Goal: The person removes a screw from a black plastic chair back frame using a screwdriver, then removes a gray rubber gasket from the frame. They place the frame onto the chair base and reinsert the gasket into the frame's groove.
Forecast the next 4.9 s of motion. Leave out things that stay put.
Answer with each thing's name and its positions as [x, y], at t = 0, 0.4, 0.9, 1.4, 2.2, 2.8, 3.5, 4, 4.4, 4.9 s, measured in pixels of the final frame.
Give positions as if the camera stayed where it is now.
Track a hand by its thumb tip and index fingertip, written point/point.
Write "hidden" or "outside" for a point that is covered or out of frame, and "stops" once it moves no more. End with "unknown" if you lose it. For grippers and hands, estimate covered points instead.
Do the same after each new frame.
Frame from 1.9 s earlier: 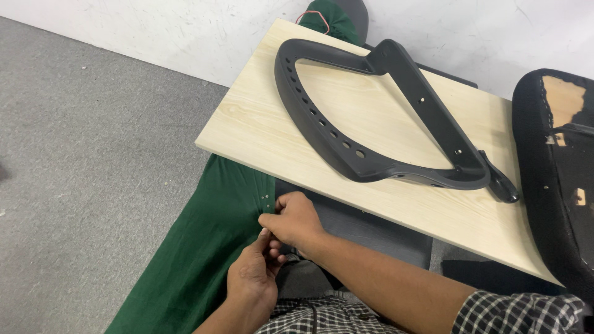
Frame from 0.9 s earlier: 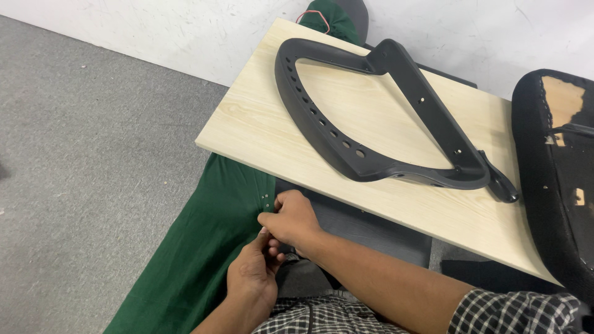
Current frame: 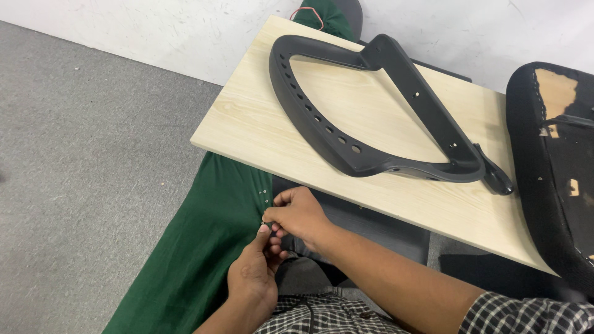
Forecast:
black plastic chair frame: [316, 132] [316, 132] [316, 132] [316, 132] [316, 132] [316, 132] [312, 110] [321, 103] [326, 106] [358, 65]
left hand: [263, 227]/[273, 234] [264, 227]/[274, 237] [263, 229]/[275, 238] [263, 229]/[274, 235] [273, 229]/[277, 238] [355, 183]/[355, 192] [387, 178]/[393, 157] [401, 172]/[403, 161] [415, 167]/[414, 154] [400, 146]/[414, 107]
right hand: [265, 214]/[269, 217] [263, 216]/[268, 217] [265, 218]/[269, 219] [263, 219]/[268, 220] [290, 212]/[284, 213] [386, 169]/[381, 168] [434, 172]/[441, 163] [513, 126]/[496, 132] [515, 123]/[480, 122] [523, 120]/[536, 82]

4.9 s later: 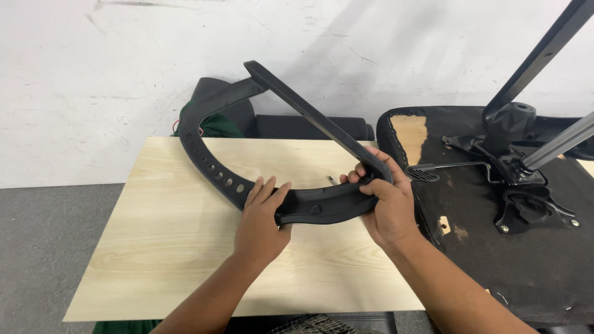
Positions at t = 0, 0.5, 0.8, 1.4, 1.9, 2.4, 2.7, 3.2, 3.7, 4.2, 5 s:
black plastic chair frame: [213, 180] [248, 170] [231, 133] [239, 125] [241, 131] [247, 129] [243, 129] [267, 149] [248, 146] [244, 142] [247, 147]
gray curved gasket strip: hidden hidden [238, 139] [238, 139] [238, 139] [238, 139] [238, 139] [260, 160] [239, 157] [239, 153] [244, 160]
left hand: [288, 225]/[289, 185] [301, 217]/[298, 193] [216, 194]/[247, 184] [221, 240]/[267, 228] [222, 229]/[246, 252] [286, 189]/[280, 183] [286, 177]/[276, 168] [261, 167]/[260, 149] [331, 221]/[333, 197] [328, 207]/[325, 197] [232, 162]/[228, 155]
right hand: [363, 190]/[362, 153] [327, 215]/[303, 192] [306, 239]/[278, 232] [294, 262]/[282, 253] [295, 240]/[296, 224] [306, 231]/[301, 213] [289, 264]/[309, 253] [344, 233]/[345, 232] [345, 218]/[342, 198] [360, 229]/[348, 212] [357, 224]/[345, 207]

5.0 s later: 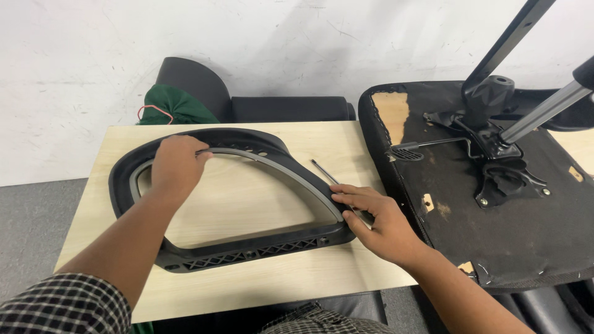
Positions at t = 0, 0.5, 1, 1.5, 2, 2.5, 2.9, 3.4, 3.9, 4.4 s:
black plastic chair frame: [227, 138] [215, 141] [216, 144] [218, 143] [216, 138] [242, 144] [250, 145] [210, 148] [206, 150] [248, 147]
gray curved gasket strip: [225, 151] [211, 153] [213, 157] [213, 157] [237, 157] [238, 160] [242, 162] [203, 164] [271, 168] [247, 163]
left hand: [211, 154]/[207, 146] [144, 175]/[145, 166] [163, 214]/[144, 198] [222, 239]/[193, 176] [234, 184]/[230, 151] [229, 162]/[227, 157] [239, 169]/[235, 159] [271, 176]/[270, 170] [270, 174]/[269, 167] [244, 168]/[246, 157]
right hand: [347, 215]/[334, 198] [343, 215]/[333, 206] [346, 214]/[338, 207] [289, 209]/[279, 175] [272, 170]/[266, 159] [268, 172]/[270, 164] [269, 173]/[268, 166] [294, 186]/[297, 176] [294, 187]/[301, 178] [338, 214]/[348, 207]

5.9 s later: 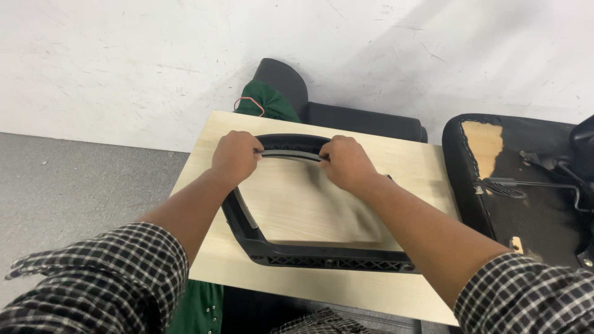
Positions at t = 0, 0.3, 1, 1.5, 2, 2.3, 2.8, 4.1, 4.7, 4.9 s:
black plastic chair frame: [290, 141] [292, 142] [284, 146] [308, 157] stops
gray curved gasket strip: [291, 153] [292, 155] [284, 154] [298, 139] [328, 139] [344, 131] [405, 109] [500, 128] [461, 167] [441, 183]
left hand: [259, 156]/[261, 149] [261, 158]/[261, 150] [240, 163]/[237, 156] [240, 144]/[239, 146] [243, 140]/[244, 141] [253, 130]/[255, 135] [333, 147]/[321, 143] [398, 181]/[390, 164] [356, 228]/[355, 208] [333, 239]/[328, 218]
right hand: [323, 163]/[324, 157] [323, 164]/[324, 159] [325, 167]/[326, 163] [361, 178]/[363, 169] [406, 204]/[396, 194] [449, 202]/[441, 208] [503, 216]/[489, 223] [581, 277]/[558, 262] [556, 333]/[535, 294] outside/[509, 310]

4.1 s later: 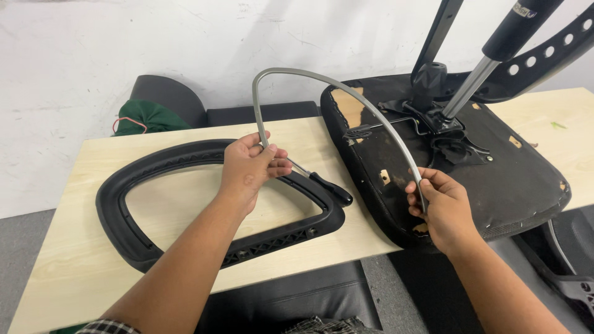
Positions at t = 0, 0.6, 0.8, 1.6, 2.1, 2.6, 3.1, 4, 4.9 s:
gray curved gasket strip: [332, 82] [300, 100] [290, 111] [274, 122] [276, 127] [252, 104] [217, 98] [262, 25] outside
left hand: [273, 144]/[269, 135] [241, 191]/[243, 177] [224, 207]/[222, 193] [191, 211]/[207, 220] [203, 194]/[211, 205] [169, 153]/[183, 157] [135, 150]/[145, 151] [185, 107]/[195, 118] [238, 115]/[245, 120]
right hand: [423, 176]/[409, 171] [407, 220]/[393, 199] [392, 237]/[379, 217] [363, 243]/[347, 229] [330, 200]/[318, 201] [307, 169]/[302, 145] [279, 156]/[276, 149] [329, 150]/[326, 144] [355, 113]/[355, 110]

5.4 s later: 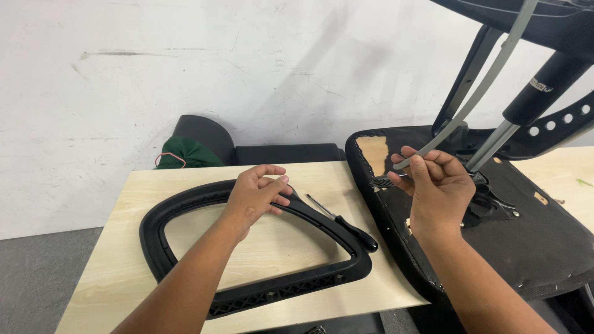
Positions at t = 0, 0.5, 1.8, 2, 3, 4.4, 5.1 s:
black plastic chair frame: [221, 192] [221, 192] [238, 184] [235, 183] [235, 164] [377, 81] [385, 112]
gray curved gasket strip: [501, 58] [478, 62] [458, 86] stops
left hand: [287, 177]/[285, 174] [288, 179]/[289, 181] [314, 232]/[304, 238] [315, 256]/[306, 258] [301, 298]/[259, 284] [354, 158]/[351, 105] [342, 185]/[345, 155]
right hand: [416, 155]/[416, 154] [408, 151]/[410, 152] [355, 226]/[353, 225] [349, 223]/[353, 228] [352, 250]/[353, 224] [355, 163]/[345, 155] [347, 182]/[336, 179]

